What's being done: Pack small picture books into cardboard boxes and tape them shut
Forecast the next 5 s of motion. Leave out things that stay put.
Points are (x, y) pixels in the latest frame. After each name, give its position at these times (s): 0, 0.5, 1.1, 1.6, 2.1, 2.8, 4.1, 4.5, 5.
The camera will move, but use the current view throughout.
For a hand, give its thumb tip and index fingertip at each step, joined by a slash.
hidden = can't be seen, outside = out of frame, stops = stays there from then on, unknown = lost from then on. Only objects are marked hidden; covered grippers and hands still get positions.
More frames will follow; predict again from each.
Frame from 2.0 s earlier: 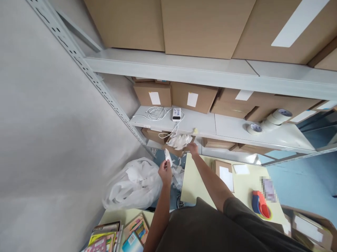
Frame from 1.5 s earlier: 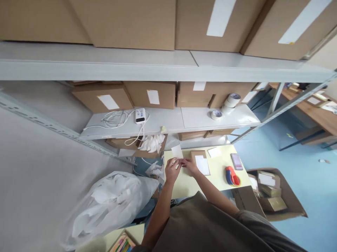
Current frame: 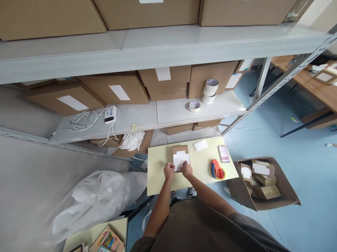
small flat cardboard parcel: (181, 157) (182, 157) (169, 158) (177, 150) (222, 151) (268, 178) (254, 193) stops
left hand: (173, 166)/(173, 165) (177, 164)/(179, 158) (164, 165)/(162, 159) (170, 160)/(169, 151) (221, 161)/(219, 149) (295, 188)/(290, 176) (211, 151)/(208, 144) (189, 155)/(185, 148) (204, 178)/(200, 171)
right hand: (182, 168)/(182, 165) (182, 173)/(182, 166) (176, 164)/(179, 164) (174, 161)/(175, 161) (228, 167)/(230, 160) (299, 197)/(300, 193) (224, 154)/(226, 149) (207, 154)/(208, 146) (214, 172)/(215, 170)

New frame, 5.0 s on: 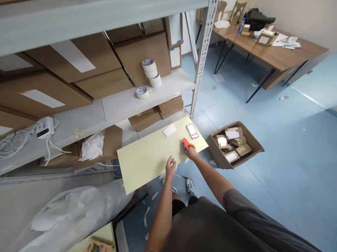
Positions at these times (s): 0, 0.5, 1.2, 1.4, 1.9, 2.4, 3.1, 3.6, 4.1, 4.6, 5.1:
orange and blue tape dispenser: (187, 146) (187, 147) (159, 140) (148, 139) (136, 140) (135, 142) (131, 142) (130, 127) (129, 110) (122, 107) (128, 106)
left hand: (175, 160)/(172, 155) (178, 163)/(177, 160) (143, 152)/(147, 148) (129, 154)/(135, 152) (112, 155)/(117, 153) (109, 146)/(115, 140) (88, 148)/(97, 146) (93, 157)/(80, 148) (87, 151)/(81, 144) (95, 151)/(90, 144) (101, 180)/(96, 173)
right hand: (185, 151)/(186, 149) (184, 153)/(185, 147) (166, 141)/(162, 144) (156, 140)/(149, 143) (140, 146)/(136, 146) (138, 151)/(130, 142) (128, 151)/(128, 142) (124, 138)/(126, 132) (129, 115)/(125, 110) (120, 110)/(115, 101) (113, 141)/(109, 134)

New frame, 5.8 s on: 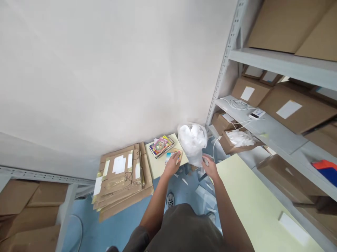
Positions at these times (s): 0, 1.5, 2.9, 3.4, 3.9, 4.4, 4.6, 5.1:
small pink picture book: (161, 145) (155, 141) (274, 201) (332, 240) (317, 205) (323, 205) (323, 200) (311, 201)
left hand: (179, 161)/(180, 153) (151, 144)/(151, 143) (256, 194)/(258, 181) (304, 222)/(306, 216) (309, 206)/(306, 197) (301, 199)/(299, 187) (310, 207)/(313, 197) (294, 192)/(293, 185)

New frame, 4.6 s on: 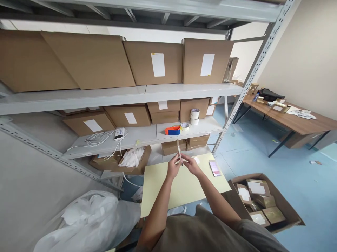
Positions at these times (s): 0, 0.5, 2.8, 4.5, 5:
orange and blue tape dispenser: (173, 130) (173, 130) (173, 130) (174, 152) (187, 165)
small pink picture book: (180, 153) (180, 156) (149, 175) (150, 178) (150, 178)
left hand: (182, 160)/(179, 153) (175, 161)/(174, 156) (155, 174)/(155, 169) (159, 171)/(160, 167) (170, 179)/(170, 175)
right hand: (183, 162)/(180, 155) (186, 160)/(185, 155) (161, 168)/(163, 166) (177, 158)/(174, 156) unknown

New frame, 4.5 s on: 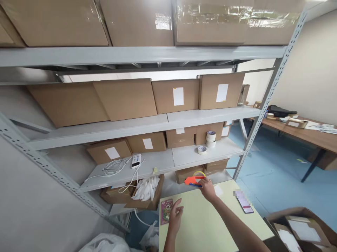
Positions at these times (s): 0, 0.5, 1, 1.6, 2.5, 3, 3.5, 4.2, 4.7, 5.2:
orange and blue tape dispenser: (195, 180) (212, 197) (229, 214) (232, 216) stops
white foam wrapping sheet: hidden hidden hidden hidden hidden hidden hidden outside (152, 237) (189, 228)
left hand: (184, 206)/(182, 200) (198, 218)/(195, 211) (204, 229)/(199, 222) outside/(161, 249) outside outside outside outside outside (164, 234)/(161, 229)

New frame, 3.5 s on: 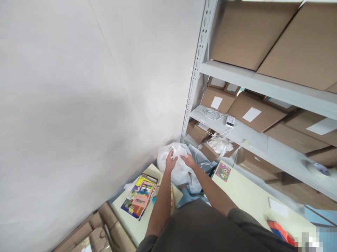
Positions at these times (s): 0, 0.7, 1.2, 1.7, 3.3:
white foam wrapping sheet: hidden (185, 152) (224, 173) (250, 197) (244, 207)
left hand: (178, 156)/(173, 149) (177, 160)/(173, 152) (208, 173)/(206, 173) (233, 181)/(227, 174) (228, 200)/(229, 194)

